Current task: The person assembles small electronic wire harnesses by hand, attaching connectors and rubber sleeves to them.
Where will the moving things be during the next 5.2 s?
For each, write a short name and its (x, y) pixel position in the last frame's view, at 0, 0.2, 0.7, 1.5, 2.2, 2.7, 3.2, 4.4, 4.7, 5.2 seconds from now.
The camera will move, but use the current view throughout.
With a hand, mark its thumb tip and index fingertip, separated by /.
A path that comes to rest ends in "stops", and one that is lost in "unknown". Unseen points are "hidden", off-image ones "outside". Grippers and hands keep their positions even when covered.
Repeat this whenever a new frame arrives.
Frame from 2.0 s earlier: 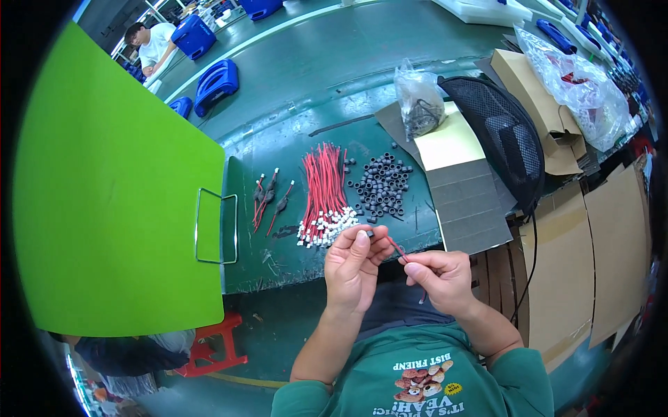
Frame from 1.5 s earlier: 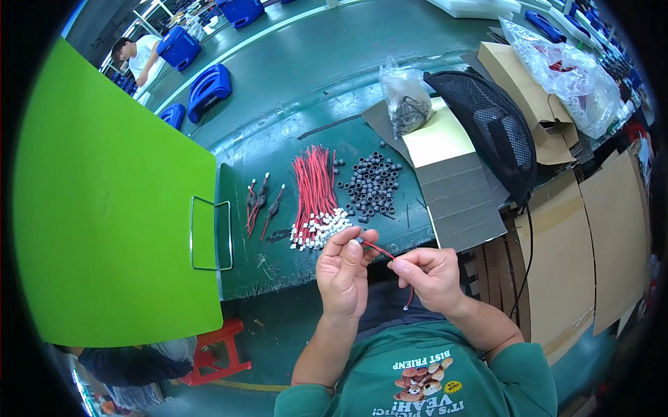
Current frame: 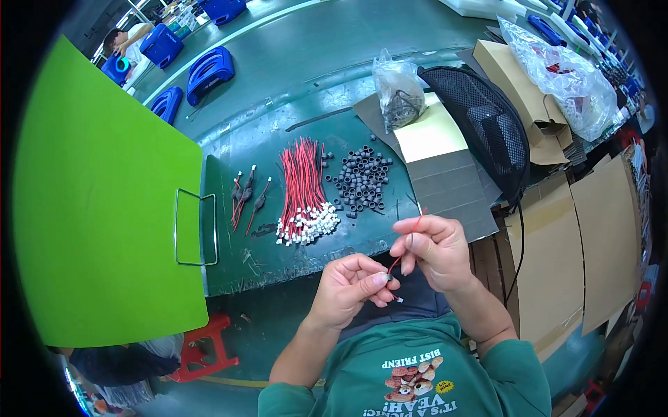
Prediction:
red and black wire with white connector: (397, 261) (398, 251) (396, 252) (381, 245) (381, 244) (381, 243) (382, 241) (383, 249) (382, 251) (391, 259)
small dark ring sleeve: (388, 277) (389, 275) (389, 271) (371, 253) (373, 253) (377, 252) (379, 250) (381, 253) (383, 255) (392, 274)
left hand: (381, 275)/(384, 272) (380, 271)/(384, 269) (376, 268)/(383, 267) (359, 254)/(366, 250) (363, 252)/(367, 249) (367, 249)/(370, 248) (368, 251)/(371, 247) (372, 255)/(380, 244) (375, 258)/(382, 249) (384, 276)/(392, 271)
right hand: (414, 230)/(399, 218) (415, 225)/(396, 212) (417, 226)/(405, 207) (398, 258)/(397, 250) (391, 256)/(397, 252) (389, 260)/(394, 258) (388, 257)/(393, 256) (388, 268)/(387, 256) (389, 266)/(392, 250) (395, 222)/(398, 233)

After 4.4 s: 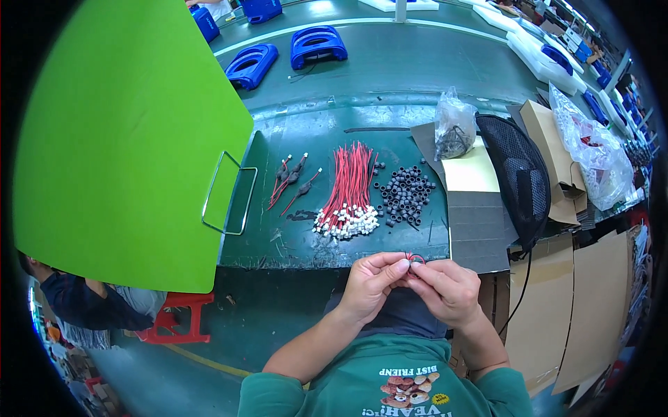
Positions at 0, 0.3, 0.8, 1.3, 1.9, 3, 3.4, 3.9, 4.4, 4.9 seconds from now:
red and black wire with white connector: (414, 260) (413, 262) (419, 271) (423, 285) (441, 235) (452, 223) (441, 206) stops
small dark ring sleeve: (410, 264) (412, 266) (416, 285) (427, 263) (440, 233) (453, 220) (441, 206) stops
dark gray foam tape strip: (461, 199) (461, 199) (461, 199) (461, 199) (461, 199) (461, 199) (461, 199) (475, 194) (488, 189) (507, 172)
left hand: (402, 263)/(411, 256) (405, 266)/(413, 261) (409, 284)/(416, 282) (417, 299)/(418, 296) (441, 241)/(449, 239) (454, 222)/(458, 229) (448, 213)/(453, 222) stops
right hand: (416, 278)/(419, 266) (416, 276)/(423, 262) (432, 238)/(432, 248) (436, 247)/(435, 255) (477, 264)/(470, 260) (448, 203)/(449, 207) (463, 183)/(459, 180) (454, 205)/(454, 200) (498, 176)/(504, 169) (511, 161)/(514, 153)

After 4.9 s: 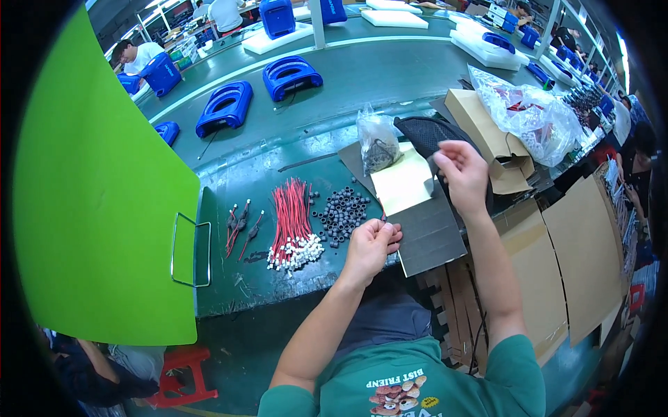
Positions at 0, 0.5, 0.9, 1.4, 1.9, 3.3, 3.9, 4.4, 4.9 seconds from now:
red and black wire with white connector: (383, 218) (452, 230) (444, 218) (381, 238) (367, 240) (382, 249) (376, 250) (370, 248) (365, 248)
small dark ring sleeve: (383, 219) (450, 231) (444, 219) (382, 239) hidden hidden hidden hidden hidden
dark gray foam tape strip: (433, 167) (405, 192) (382, 154) (434, 221) (388, 236) (389, 240) (384, 245) (376, 248) (370, 247)
left hand: (390, 221)/(396, 228) (443, 234)/(439, 234) (435, 223)/(431, 224) (388, 242)/(394, 234) (380, 247)/(385, 239) (369, 249)/(379, 240) (374, 249)/(385, 247) (367, 250)/(370, 238) (362, 247)/(366, 237)
right hand: (436, 155)/(438, 147) (399, 184)/(393, 174) (389, 153)/(387, 146) (437, 226)/(440, 197) (399, 233)/(418, 199) (405, 237)/(417, 212) (397, 241)/(407, 217) (392, 246)/(400, 222) (384, 252)/(389, 231)

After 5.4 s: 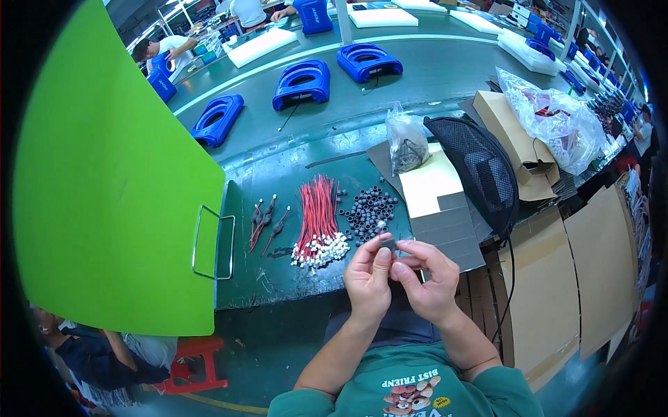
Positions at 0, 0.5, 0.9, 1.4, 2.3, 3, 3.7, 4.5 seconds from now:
red and black wire with white connector: (386, 244) (389, 254) (399, 267) (289, 234) (271, 214) stops
dark gray foam tape strip: (388, 246) (388, 257) (398, 269) (288, 236) hidden (270, 219) stops
red and black wire with white connector: hidden hidden hidden hidden hidden hidden (411, 265) (445, 254)
left hand: (384, 246)/(386, 235) (375, 253)/(380, 249) (392, 270)/(396, 267) (290, 241)/(290, 242) (272, 221)/(263, 215) (309, 245)/(301, 243) (385, 281)/(381, 277) (400, 206)/(399, 201)
right hand: (401, 263)/(405, 245) (400, 261)/(409, 243) (396, 274)/(395, 263) (367, 259)/(368, 255) (360, 265)/(364, 264) unknown

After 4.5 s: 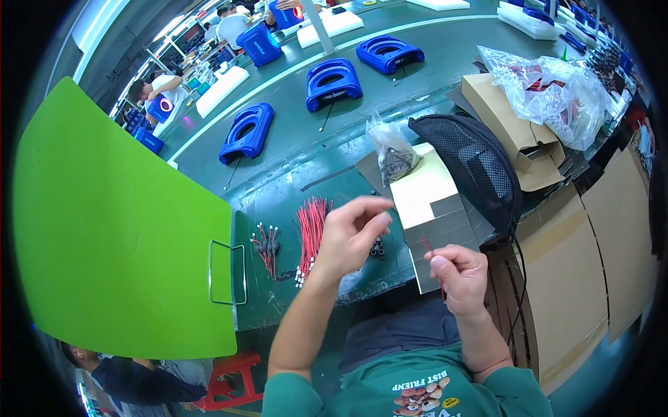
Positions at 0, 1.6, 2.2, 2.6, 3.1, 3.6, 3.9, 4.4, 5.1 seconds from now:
red and black wire with white connector: (436, 267) (386, 290) (371, 289) (373, 279) (374, 274) (380, 274) (385, 272) (374, 280) (378, 295)
small dark ring sleeve: hidden (383, 296) (369, 287) (366, 284) (371, 279) (380, 274) (383, 273) (381, 284) (378, 301)
left hand: (388, 220)/(388, 215) (377, 291)/(385, 293) (356, 284)/(363, 286) (358, 280)/(363, 282) (360, 276)/(366, 275) (367, 274)/(377, 270) (371, 276)/(381, 268) (364, 284)/(375, 276) (370, 299)/(379, 295)
right hand: (434, 258)/(429, 256) (391, 280)/(384, 275) (388, 296)/(383, 291) (384, 292)/(385, 288) (378, 285)/(380, 282) (387, 286)/(384, 280) (388, 283)/(387, 277) (375, 293)/(376, 288) (376, 271)/(377, 275)

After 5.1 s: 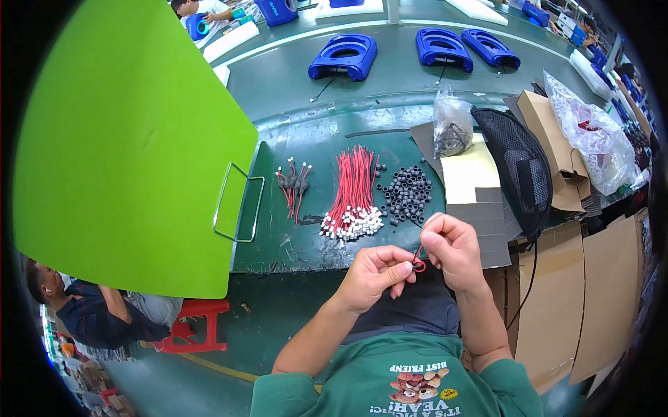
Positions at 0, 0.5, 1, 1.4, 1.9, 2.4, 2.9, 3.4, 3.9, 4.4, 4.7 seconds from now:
red and black wire with white connector: (419, 261) (420, 264) (414, 261) (418, 251) (426, 256) (441, 238) (454, 221) (467, 207) (467, 210) (467, 212) (462, 216)
small dark ring sleeve: (414, 267) (416, 268) (412, 263) hidden hidden hidden (455, 224) (467, 206) (467, 209) (467, 212) (463, 215)
dark gray foam tape strip: (488, 195) (488, 195) (488, 195) (488, 195) (488, 195) (488, 195) (488, 195) (488, 195) (477, 197) (522, 162) (493, 212)
left hand: (408, 264)/(416, 261) (411, 262)/(422, 268) (406, 258)/(419, 269) (408, 263)/(420, 274) (422, 269)/(429, 276) (417, 262)/(425, 256) (454, 228)/(466, 226) (469, 210)/(472, 215) (471, 213)/(472, 220) (471, 217)/(471, 220) (466, 219)/(468, 217)
right hand: (426, 234)/(424, 239) (428, 224)/(427, 216) (432, 228)/(423, 217) (413, 249)/(418, 258) (421, 245)/(438, 256) (425, 247)/(434, 255) (461, 242)/(465, 237) (495, 200)/(491, 193) (482, 196)/(477, 189) (533, 159)/(534, 156) (497, 204)/(506, 199)

